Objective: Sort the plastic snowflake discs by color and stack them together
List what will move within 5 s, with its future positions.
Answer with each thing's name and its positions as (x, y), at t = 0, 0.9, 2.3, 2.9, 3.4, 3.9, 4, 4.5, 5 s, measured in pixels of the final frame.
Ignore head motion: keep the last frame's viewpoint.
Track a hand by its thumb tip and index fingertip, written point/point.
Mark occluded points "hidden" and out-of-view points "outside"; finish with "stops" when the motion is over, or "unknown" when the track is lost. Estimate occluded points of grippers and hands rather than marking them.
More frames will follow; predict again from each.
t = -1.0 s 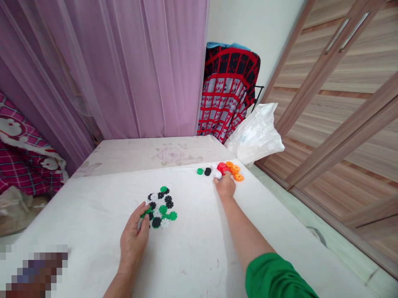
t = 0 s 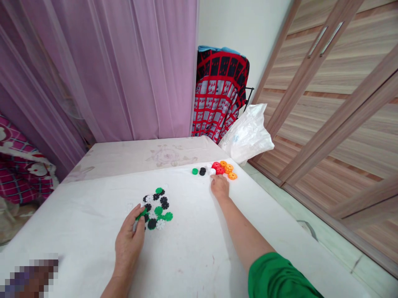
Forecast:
left hand: (142, 217)/(143, 209) (141, 217)/(143, 208) (164, 220)/(159, 205) (161, 238)/(151, 218) (142, 222)/(145, 208) (148, 225)/(149, 210) (145, 224)/(146, 210) (118, 222)/(120, 211) (122, 221)/(125, 211)
right hand: (214, 180)/(211, 177) (213, 184)/(209, 181) (188, 218)/(181, 211) (182, 224)/(182, 211) (183, 209)/(177, 201) (183, 205)/(177, 202) (182, 207)/(177, 204) (179, 215)/(179, 211) (185, 212)/(182, 207)

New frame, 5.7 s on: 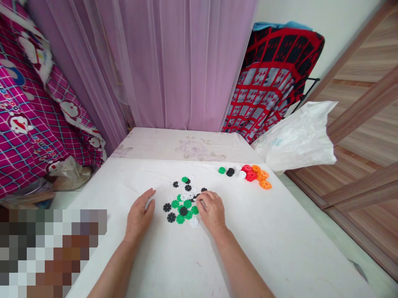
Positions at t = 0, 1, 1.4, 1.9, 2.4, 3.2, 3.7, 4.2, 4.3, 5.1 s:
white snowflake disc: (193, 222) (193, 222) (193, 222) (196, 219) (209, 207) hidden hidden hidden hidden hidden
white snowflake disc: (197, 201) (209, 208) (210, 207) hidden hidden hidden hidden hidden hidden hidden
white snowflake disc: hidden hidden hidden hidden hidden (194, 190) (194, 190) (211, 205) (211, 207) hidden
right hand: (199, 201)/(197, 201) (208, 213)/(206, 204) (208, 212)/(206, 206) (199, 221)/(199, 217) (211, 210)/(210, 207) (204, 197)/(201, 192) (194, 192)/(193, 188) (214, 209)/(210, 205) (213, 210)/(209, 206) (200, 196)/(196, 193)

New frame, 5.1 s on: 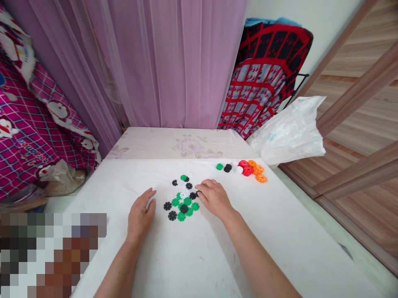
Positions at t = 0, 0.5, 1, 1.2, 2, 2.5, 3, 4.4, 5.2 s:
white snowflake disc: hidden hidden (189, 192) (190, 193) (210, 202) hidden hidden hidden hidden
right hand: (200, 193)/(195, 190) (200, 188)/(196, 189) (193, 196)/(192, 195) (190, 197)/(191, 194) (214, 207)/(211, 202) (205, 195)/(201, 195) (193, 178)/(187, 172) (204, 195)/(198, 194) (182, 184)/(178, 181)

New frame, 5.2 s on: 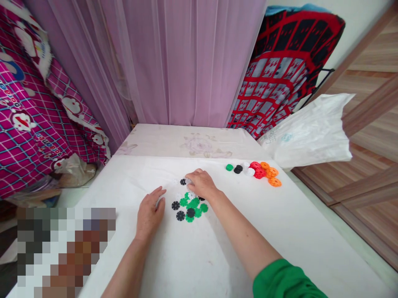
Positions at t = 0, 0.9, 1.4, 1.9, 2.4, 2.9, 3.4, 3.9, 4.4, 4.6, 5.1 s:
white snowflake disc: (188, 181) (220, 203) (219, 205) hidden hidden hidden hidden hidden hidden hidden hidden
white snowflake disc: hidden hidden hidden (192, 179) (223, 196) (219, 204) (219, 204) hidden hidden hidden hidden
white snowflake disc: hidden hidden hidden hidden hidden hidden hidden hidden (186, 181) (188, 182) (223, 201)
right hand: (189, 184)/(186, 180) (222, 207)/(217, 202) (216, 194)/(211, 195) (192, 184)/(194, 179) (224, 201)/(220, 193) (224, 209)/(218, 197) (231, 212)/(226, 214) (194, 189)/(185, 188) (186, 185)/(187, 182) (189, 185)/(189, 181) (226, 206)/(223, 200)

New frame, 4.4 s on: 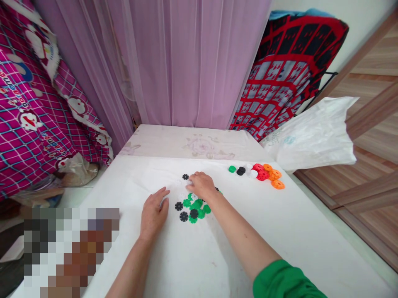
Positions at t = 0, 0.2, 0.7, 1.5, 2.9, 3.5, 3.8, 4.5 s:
white snowflake disc: (189, 182) (191, 183) (227, 202) hidden hidden hidden hidden hidden
white snowflake disc: hidden hidden (198, 193) (200, 193) (223, 205) hidden hidden hidden
white snowflake disc: hidden hidden (194, 195) (194, 195) (194, 195) (193, 195) (207, 189) (223, 205)
right hand: (189, 186)/(190, 183) (192, 186)/(193, 182) (229, 207)/(227, 202) (206, 194)/(200, 193) (228, 209)/(225, 204) (195, 199)/(192, 194) (208, 194)/(205, 188) (229, 209)/(222, 200)

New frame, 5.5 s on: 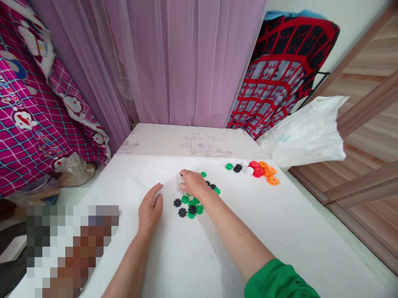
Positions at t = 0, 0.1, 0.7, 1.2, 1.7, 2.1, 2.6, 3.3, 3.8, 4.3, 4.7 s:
stack of white snowflake discs: (219, 204) (219, 204) (219, 204) (219, 204) (219, 204) (219, 204) (220, 202) (242, 190) (250, 175) stops
white snowflake disc: (181, 180) (200, 182) (220, 202) hidden hidden hidden hidden hidden hidden hidden hidden
white snowflake disc: hidden hidden hidden (182, 189) (182, 189) (225, 198) hidden hidden hidden hidden hidden
left hand: (159, 194)/(162, 186) (159, 194)/(162, 186) (160, 194)/(163, 186) (158, 194)/(162, 186) (160, 194)/(162, 186) (160, 194)/(163, 186) (160, 194)/(163, 186) (160, 194)/(162, 186) (160, 194)/(162, 186) (160, 194)/(162, 187) (179, 202)/(175, 188)
right hand: (183, 184)/(180, 176) (200, 187)/(197, 179) (224, 205)/(220, 201) (187, 193)/(187, 192) (183, 193)/(184, 187) (225, 202)/(222, 197) (223, 209)/(220, 193) (241, 193)/(243, 182) (248, 178)/(256, 171) (251, 182)/(260, 174) (218, 195)/(218, 187)

